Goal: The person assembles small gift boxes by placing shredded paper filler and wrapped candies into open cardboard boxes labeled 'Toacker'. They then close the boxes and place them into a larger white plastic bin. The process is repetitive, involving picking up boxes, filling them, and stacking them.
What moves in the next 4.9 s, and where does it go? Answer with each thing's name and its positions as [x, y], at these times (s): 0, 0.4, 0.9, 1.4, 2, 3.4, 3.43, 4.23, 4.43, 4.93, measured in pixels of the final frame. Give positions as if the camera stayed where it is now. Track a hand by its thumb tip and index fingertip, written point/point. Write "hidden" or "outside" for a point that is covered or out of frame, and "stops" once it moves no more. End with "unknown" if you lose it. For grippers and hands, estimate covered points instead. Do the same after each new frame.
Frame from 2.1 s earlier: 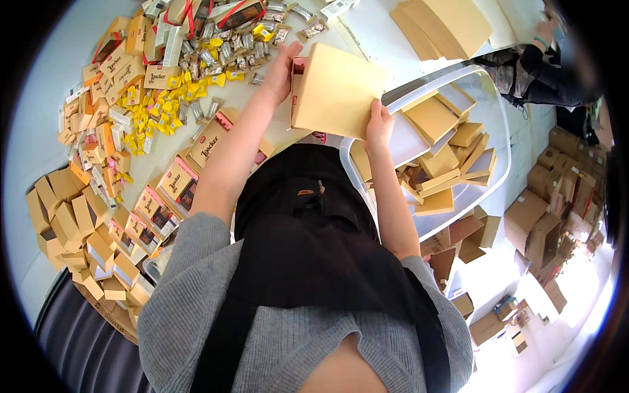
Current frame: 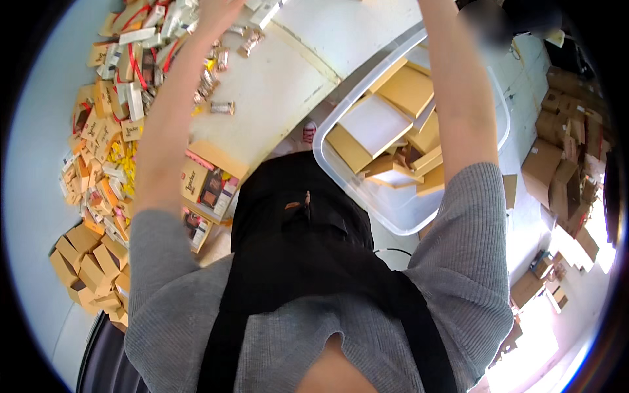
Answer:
candy-filled gift box: [209, 183] [209, 185] [241, 146] [256, 122] hidden hidden hidden hidden hidden hidden
tan gift box lid: [375, 125] [372, 124] [314, 112] [357, 112] [258, 123] [336, 23] stops
candy-filled gift box: [195, 230] [195, 230] [195, 230] [195, 230] [195, 230] [182, 224] [184, 222] [205, 177] hidden hidden
tan gift box lid: [407, 90] [407, 90] [407, 90] [407, 90] [407, 90] [420, 93] [422, 96] [252, 151] [251, 146] [253, 145]
left hand: outside [181, 164]/[182, 158] [211, 131]/[214, 123] [226, 105]/[227, 101] [225, 91]/[246, 92] [176, 203]/[175, 198] [179, 201]/[179, 196] [207, 117]/[222, 109] [220, 119]/[218, 112] [227, 115]/[227, 124]
right hand: outside [387, 134]/[388, 134] [365, 132]/[353, 108] [385, 120]/[377, 111] [308, 92]/[319, 81] [428, 107]/[437, 104] [433, 114]/[442, 109] [291, 155]/[290, 137] [286, 149]/[293, 134] [286, 153]/[300, 135]

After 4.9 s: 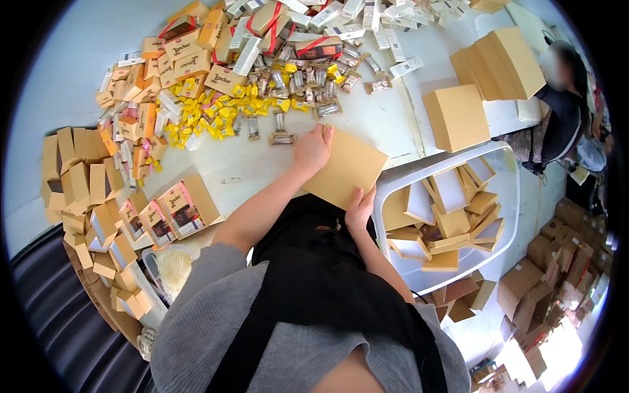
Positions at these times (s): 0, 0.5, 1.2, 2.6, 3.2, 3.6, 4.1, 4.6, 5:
tan gift box lid: [459, 117] [459, 117] [459, 117] [459, 117] [459, 117] [459, 117] [441, 128] [450, 89] [451, 63]
tan gift box lid: [346, 168] [485, 130] [466, 118] [466, 118] [466, 118] [466, 118] [454, 122] [463, 83] [467, 51]
tan gift box lid: [449, 190] [449, 189] [450, 189] [279, 169] [296, 183] [501, 118] [489, 91] [493, 56] [492, 36]
left hand: [331, 129]/[321, 134] [458, 107]/[457, 83] [179, 199]/[177, 186] [261, 147]/[254, 140] [275, 156]/[275, 156] [482, 91]/[470, 59] [432, 93]/[434, 96] [454, 59]/[454, 65] [461, 55]/[440, 48]
right hand: [359, 188]/[373, 179] [474, 146]/[460, 145] [455, 206]/[452, 206] [312, 160]/[316, 154] [324, 179]/[336, 163] [508, 131]/[498, 128] [486, 123]/[473, 108] [507, 79]/[493, 68] [509, 78]/[497, 75]

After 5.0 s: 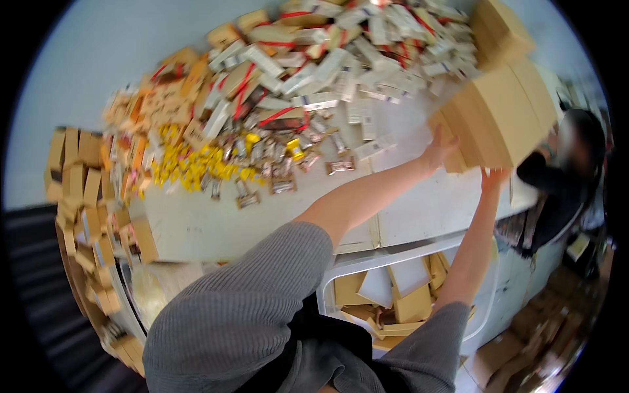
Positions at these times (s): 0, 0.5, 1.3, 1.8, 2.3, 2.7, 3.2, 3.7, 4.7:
tan gift box lid: [447, 145] [434, 159] hidden hidden hidden hidden hidden hidden hidden
candy-filled gift box: [139, 240] [139, 240] [159, 236] [281, 240] [290, 218] [326, 233] [323, 234] hidden hidden
candy-filled gift box: [117, 232] [117, 232] [125, 235] [209, 228] [237, 231] stops
tan gift box lid: hidden hidden hidden hidden [412, 267] [408, 302] [310, 273] [332, 211] [336, 232]
left hand: [458, 139]/[439, 125] [179, 236]/[170, 216] [132, 245]/[128, 233] [206, 233]/[207, 211] [262, 188]/[266, 172] [313, 204]/[318, 189] [317, 284]/[333, 250] [326, 174]/[327, 166] [356, 180]/[347, 184]
right hand: [515, 165]/[504, 159] [356, 203]/[362, 197] [170, 241]/[175, 222] [309, 246]/[314, 231] [410, 275]/[403, 272] [380, 317]/[395, 314] [337, 298]/[346, 284] [349, 235]/[374, 230] [385, 223]/[380, 221]

